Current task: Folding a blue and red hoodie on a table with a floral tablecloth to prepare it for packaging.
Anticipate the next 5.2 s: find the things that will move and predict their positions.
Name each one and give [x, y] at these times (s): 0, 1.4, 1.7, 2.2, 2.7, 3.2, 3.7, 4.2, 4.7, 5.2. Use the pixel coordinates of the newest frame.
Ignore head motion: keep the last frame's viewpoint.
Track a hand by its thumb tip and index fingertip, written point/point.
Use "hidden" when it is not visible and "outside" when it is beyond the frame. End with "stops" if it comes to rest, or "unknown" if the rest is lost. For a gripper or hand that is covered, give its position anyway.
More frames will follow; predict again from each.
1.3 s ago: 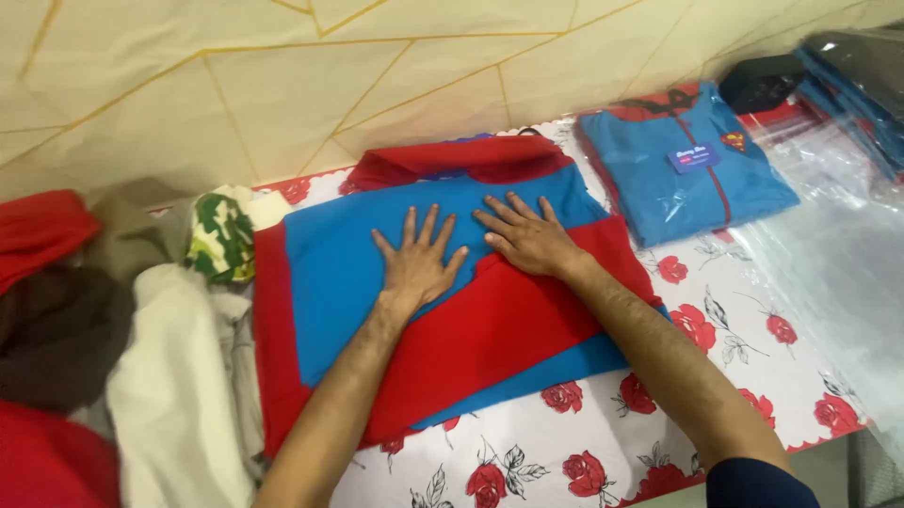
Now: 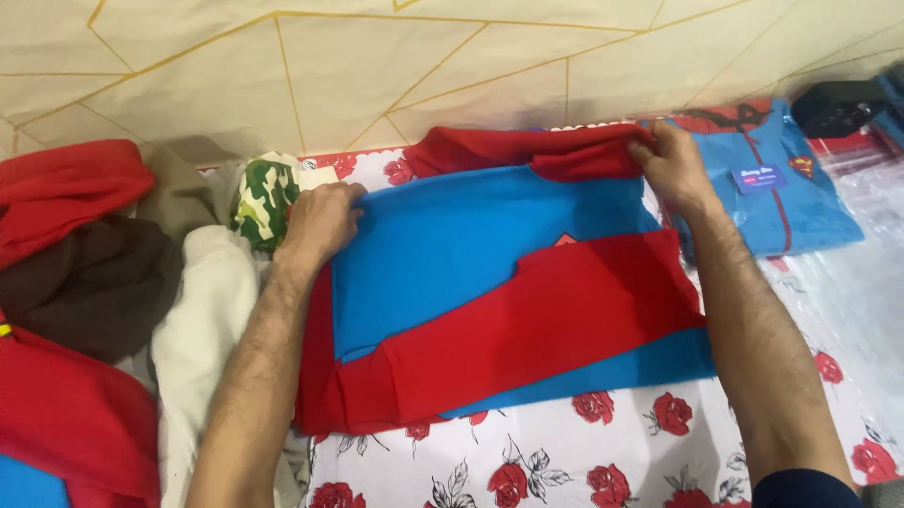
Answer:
blue and red hoodie: [501, 289] [511, 322] [513, 320] [511, 319] [515, 322] [515, 328] [510, 323] stops
left hand: [356, 215]/[364, 199] [339, 302]/[345, 300] [342, 303]/[352, 292] [339, 319]/[353, 294] [380, 331]/[363, 299] [430, 286]/[420, 247] [429, 281]/[417, 246] [431, 294]/[412, 249] [427, 273]/[413, 236] [415, 271]/[387, 238]
right hand: [632, 146]/[633, 143] [654, 259]/[642, 262] [655, 256]/[641, 261] [656, 267]/[647, 276] [648, 254]/[684, 228] [454, 308]/[460, 264] [485, 301]/[489, 304] [489, 311]/[482, 301] [452, 301]/[459, 277] [449, 304]/[450, 261]

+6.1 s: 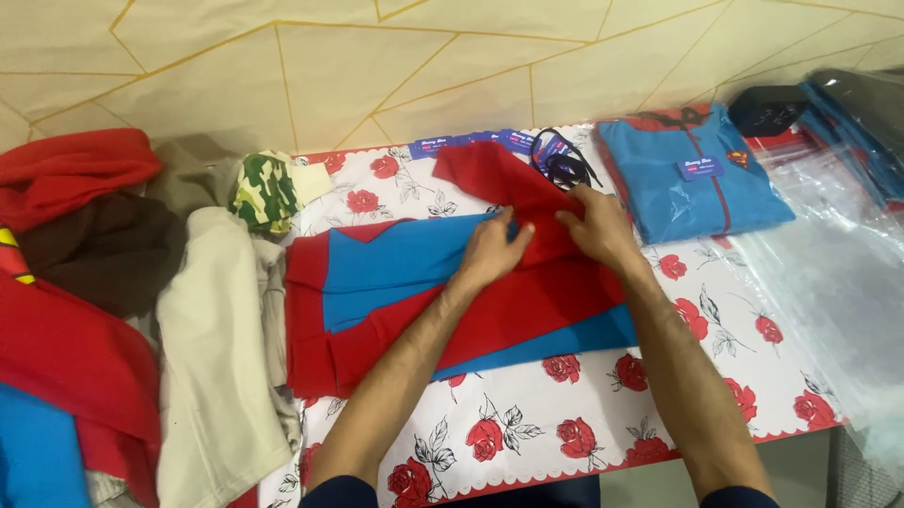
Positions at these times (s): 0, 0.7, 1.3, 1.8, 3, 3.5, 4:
left hand: [534, 227]/[514, 210] [550, 279]/[562, 252] [528, 265]/[538, 254] [475, 214]/[469, 214] [445, 211]/[422, 215] [355, 226]/[352, 229] [361, 247]/[355, 222]
right hand: [556, 215]/[561, 199] [569, 270]/[568, 262] [613, 240]/[615, 235] [599, 195]/[610, 195] [539, 221]/[554, 195] [511, 225]/[513, 195] [493, 257]/[483, 226]

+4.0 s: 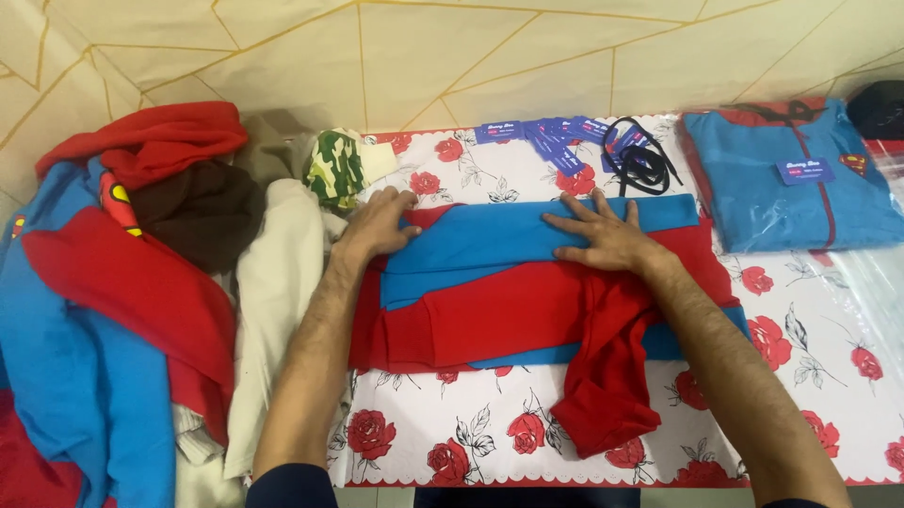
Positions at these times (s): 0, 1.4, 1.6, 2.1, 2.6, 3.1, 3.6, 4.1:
left hand: [420, 232]/[416, 207] [437, 242]/[412, 207] [479, 249]/[475, 213] [482, 262]/[471, 215] [514, 249]/[513, 212] [526, 256]/[516, 213] [575, 241]/[580, 216] [577, 251]/[572, 240]
right hand: [553, 255]/[545, 221] [553, 232]/[565, 192] [522, 261]/[527, 252] [533, 261]/[543, 264] [522, 266]/[526, 218] [625, 206]/[636, 188] [611, 216]/[647, 192] [693, 234]/[702, 223]

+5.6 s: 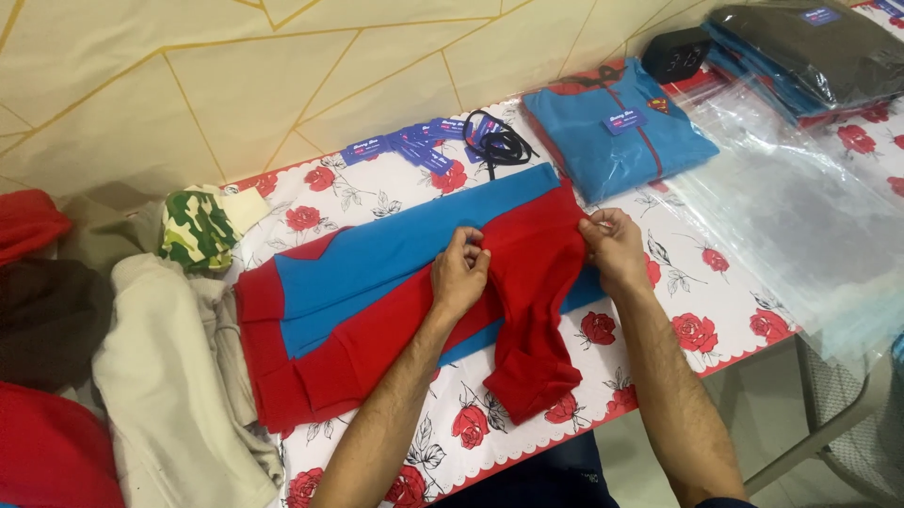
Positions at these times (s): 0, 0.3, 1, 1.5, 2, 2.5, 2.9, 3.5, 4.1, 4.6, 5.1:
blue and red hoodie: [431, 294] [432, 292] [432, 292] [435, 297] [443, 302] [447, 302] [447, 302] [449, 298] stops
left hand: [484, 255]/[481, 240] [491, 247]/[476, 230] [483, 252]/[497, 240] [506, 263]/[489, 234] [484, 269]/[483, 241] [496, 283]/[497, 253] [510, 305]/[507, 270] [503, 317]/[511, 298] [507, 321]/[517, 304] [511, 311]/[519, 277] [510, 299]/[519, 273]
right hand: [580, 221]/[589, 219] [577, 220]/[585, 212] [571, 237]/[583, 214] [578, 255]/[594, 234] [580, 259]/[599, 241] [579, 282]/[599, 253] [573, 304]/[593, 267] [574, 317]/[596, 279] [573, 324]/[595, 279] [570, 315]/[585, 282] [567, 310]/[568, 311]

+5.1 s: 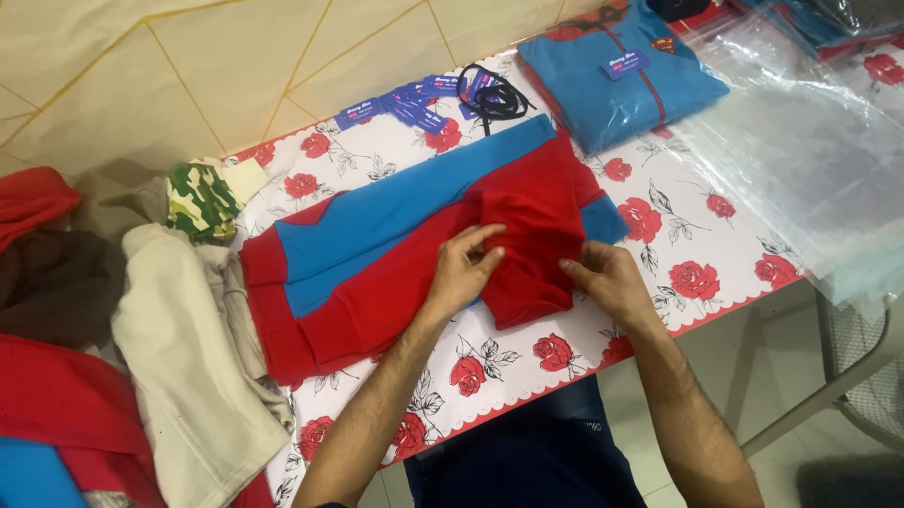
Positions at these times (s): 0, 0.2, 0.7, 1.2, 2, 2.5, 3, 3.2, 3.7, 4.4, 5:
left hand: [500, 253]/[508, 226] [496, 255]/[505, 218] [500, 251]/[504, 213] [489, 246]/[513, 223] [514, 266]/[512, 216] [508, 256]/[518, 225] [523, 269]/[528, 220] [517, 263]/[526, 217] [529, 282]/[521, 211] [515, 282]/[522, 228] [535, 271]/[536, 233]
right hand: [554, 260]/[556, 262] [554, 258]/[556, 255] [569, 233]/[564, 227] [559, 241]/[556, 244] [546, 260]/[549, 252] [562, 243]/[555, 246] [546, 250]/[564, 259] [567, 237]/[573, 259] [551, 263]/[555, 239] [553, 286]/[585, 226] [547, 277]/[541, 233]

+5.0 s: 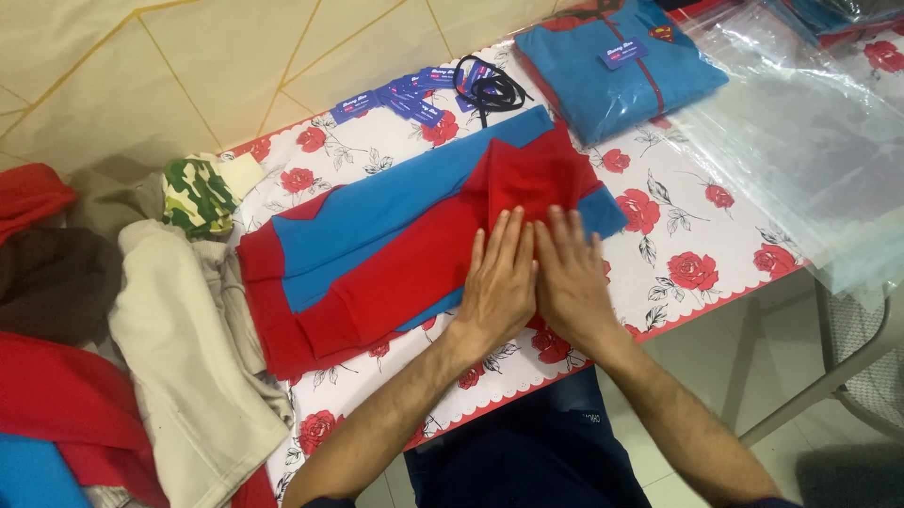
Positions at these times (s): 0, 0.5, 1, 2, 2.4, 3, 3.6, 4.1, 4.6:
left hand: [531, 263]/[531, 225] [523, 262]/[505, 225] [501, 218]/[498, 181] [517, 279]/[509, 244] [515, 281]/[506, 253] [512, 239]/[505, 202] [500, 335]/[512, 296] [481, 257]/[488, 240] [495, 201]/[479, 194]
right hand: [544, 269]/[537, 225] [535, 259]/[538, 222] [563, 222]/[578, 199] [515, 288]/[520, 253] [537, 281]/[545, 261] [520, 235]/[531, 200] [558, 329]/[553, 290] [553, 276]/[557, 222] [489, 223]/[490, 195]

